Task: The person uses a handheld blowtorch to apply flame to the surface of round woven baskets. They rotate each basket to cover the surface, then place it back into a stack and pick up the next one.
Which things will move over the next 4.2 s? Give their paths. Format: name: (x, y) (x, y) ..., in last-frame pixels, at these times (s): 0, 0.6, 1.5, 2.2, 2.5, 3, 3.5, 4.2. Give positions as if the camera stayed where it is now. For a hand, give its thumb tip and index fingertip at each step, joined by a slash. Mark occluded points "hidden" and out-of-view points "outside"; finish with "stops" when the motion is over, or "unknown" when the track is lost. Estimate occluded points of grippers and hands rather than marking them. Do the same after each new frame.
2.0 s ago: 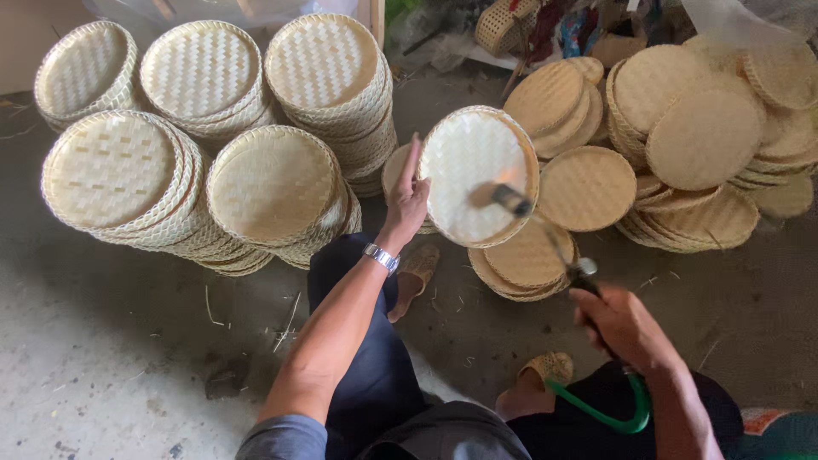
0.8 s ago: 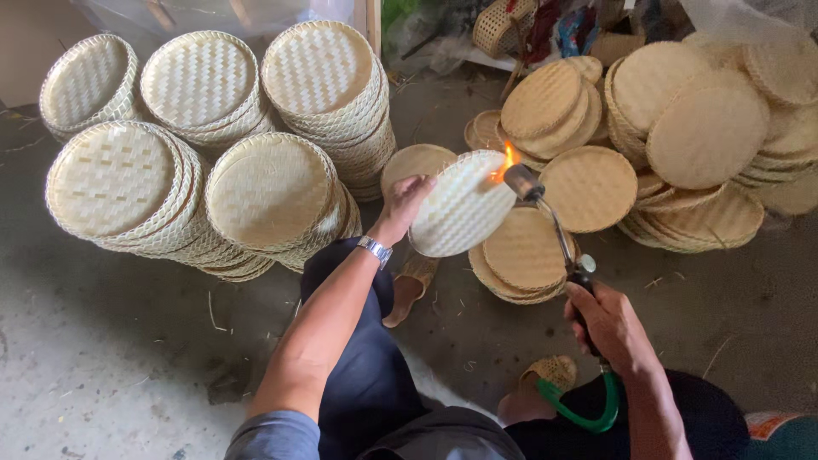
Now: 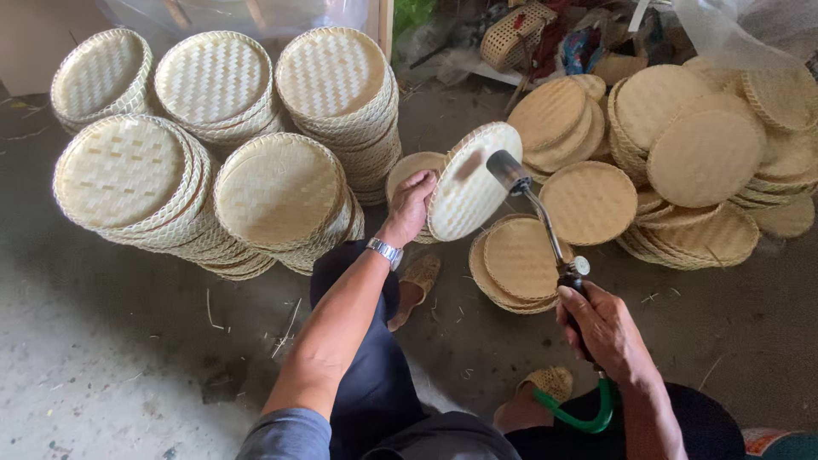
blowtorch with green hose: (566, 271) (543, 293) (600, 283) (617, 280) (618, 279) (611, 258) (578, 267) (631, 256)
round woven basket: (474, 181) (445, 141) (455, 135) (456, 164) (454, 180) (460, 196) (467, 181) (420, 161)
left hand: (431, 179)/(435, 177) (385, 154)/(395, 146) (375, 144)/(385, 132) (385, 147)/(390, 146) (393, 154)/(399, 157) (423, 174)/(430, 174) (428, 169)/(435, 166) (433, 201)/(435, 203)
right hand: (566, 289)/(565, 319) (545, 311)/(550, 339) (606, 299)/(603, 332) (626, 293)/(611, 316) (627, 287)/(612, 305) (619, 270)/(602, 284) (580, 284)/(587, 316) (635, 263)/(624, 274)

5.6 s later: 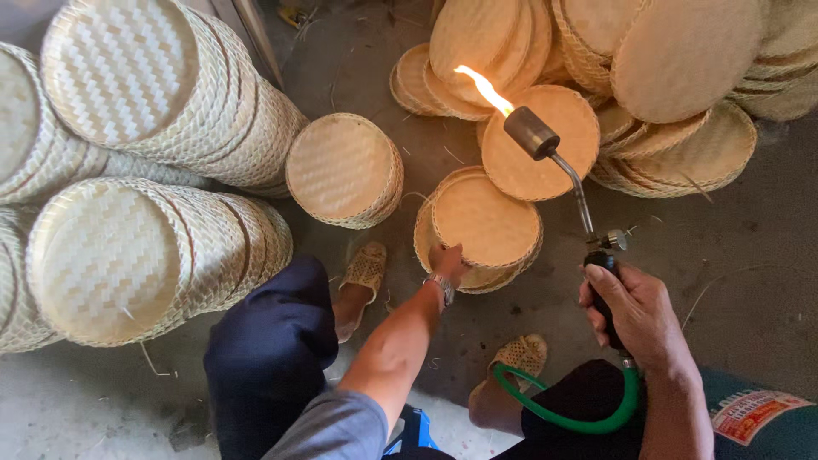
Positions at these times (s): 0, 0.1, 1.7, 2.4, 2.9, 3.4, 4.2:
blowtorch with green hose: (597, 253) (595, 253) hidden hidden (598, 349) (524, 393) (575, 393)
round woven basket with loose strand: (484, 221) (484, 232) hidden hidden (357, 138) (343, 143) (381, 188)

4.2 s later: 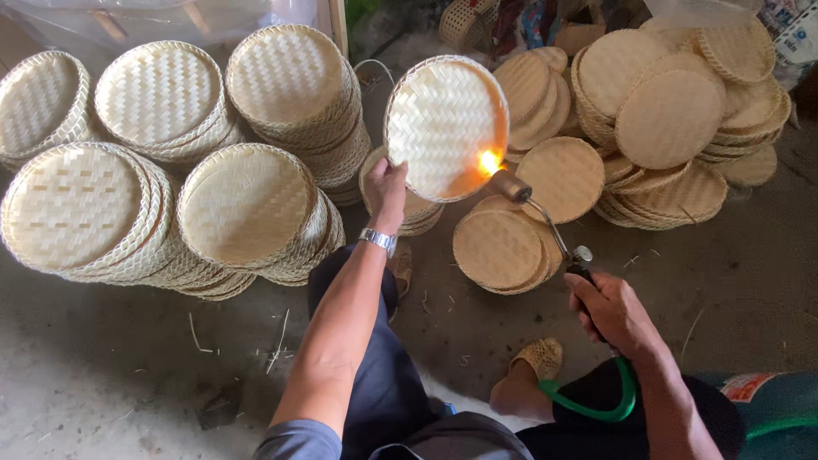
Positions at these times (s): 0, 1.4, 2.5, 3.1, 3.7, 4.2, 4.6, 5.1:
blowtorch with green hose: (573, 263) (577, 262) (558, 236) (570, 275) (590, 246) (623, 229) (616, 232) (597, 254)
round woven basket with loose strand: (446, 129) (443, 179) (444, 201) (449, 184) (478, 175) (516, 225) (511, 257) (472, 231)
left hand: (406, 163)/(405, 160) (399, 173)/(395, 171) (412, 180)/(407, 169) (403, 173)/(398, 176) (442, 235)/(437, 223) (490, 339)/(488, 316) (450, 220)/(446, 194) (418, 221)/(411, 225)
right hand: (572, 274)/(576, 305) (581, 272)/(586, 303) (564, 248)/(565, 276) (572, 281)/(566, 309) (564, 258)/(561, 264) (586, 251)/(597, 249) (590, 263)/(597, 253) (582, 273)/(583, 291)

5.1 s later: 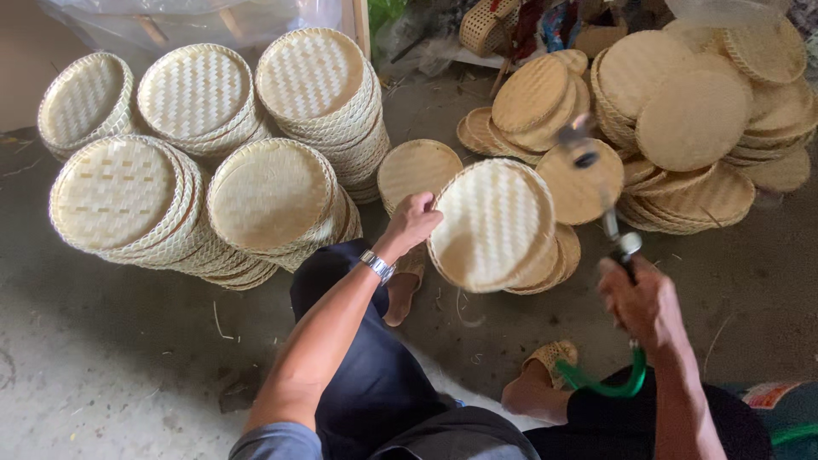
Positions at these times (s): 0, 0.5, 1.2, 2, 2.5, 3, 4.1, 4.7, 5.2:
blowtorch with green hose: (617, 249) (555, 283) (555, 284) (577, 273) (591, 271) (608, 261) (609, 284) (596, 292) (571, 271)
round woven basket with loose strand: (491, 225) (485, 189) (462, 133) (449, 145) (451, 164) (455, 170) (437, 176) (447, 192) (451, 213)
left hand: (438, 213)/(431, 217) (431, 203)/(427, 203) (419, 181)/(415, 176) (402, 182)/(399, 182) (395, 179)/(394, 179) (397, 170)/(391, 169) (429, 138)/(437, 128) (448, 167)/(444, 153) (429, 197)/(439, 191)
right hand: (601, 268)/(601, 287) (555, 296)/(560, 320) (554, 305)/(561, 328) (578, 291)/(589, 318) (592, 285)/(600, 315) (604, 278)/(606, 309) (616, 303)/(610, 326) (602, 311)/(600, 333) (574, 285)/(574, 310)

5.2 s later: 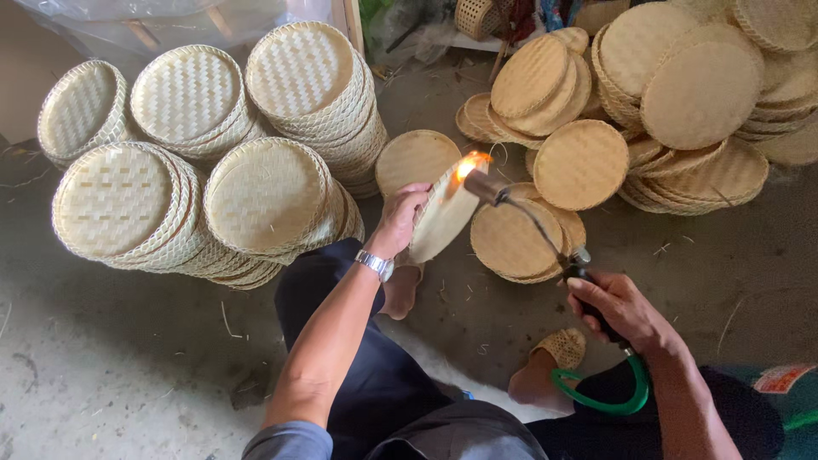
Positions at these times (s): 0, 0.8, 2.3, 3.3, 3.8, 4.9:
blowtorch with green hose: (570, 264) (594, 260) (586, 266) (619, 239) (614, 238) (672, 224)
round woven basket with loose strand: (446, 210) (446, 202) (433, 146) (440, 170) (441, 183) (459, 217)
left hand: (422, 194)/(432, 187) (392, 194)/(399, 192) (368, 170)/(379, 158) (366, 167)/(371, 163) (378, 172)/(385, 172) (392, 184)/(403, 183)
right hand: (573, 280)/(574, 305) (596, 279)/(585, 294) (591, 289)/(596, 318) (628, 260)/(612, 268) (614, 258)/(610, 275) (638, 251)/(654, 243)

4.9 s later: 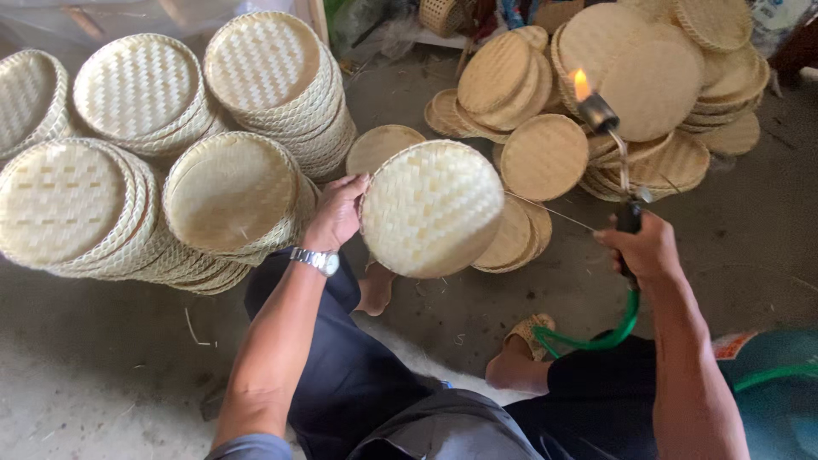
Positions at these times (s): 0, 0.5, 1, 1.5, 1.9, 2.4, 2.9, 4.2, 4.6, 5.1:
blowtorch with green hose: (629, 207) (663, 226) (554, 261) (526, 244) (527, 243) (569, 258) (601, 245) (636, 209) (637, 201) (653, 211)
round woven basket with loose strand: (432, 208) (426, 187) (412, 158) (419, 159) (418, 160) (399, 142) (416, 147) (435, 204) (420, 188) (397, 160)
left hand: (365, 178)/(376, 177) (360, 167)/(371, 166) (361, 154)/(375, 162) (367, 159)/(381, 170) (366, 161)/(379, 166) (360, 161)/(364, 161) (358, 158)/(368, 161) (353, 189)/(363, 182) (351, 181)/(362, 180) (330, 168)/(338, 159)
right hand: (600, 234)/(613, 225) (640, 238)/(641, 253) (545, 276)/(545, 283) (517, 260)/(523, 272) (517, 259)/(522, 271) (555, 270)/(559, 290) (583, 260)/(587, 277) (604, 228)/(614, 230) (603, 226)/(615, 222) (625, 223)/(625, 241)

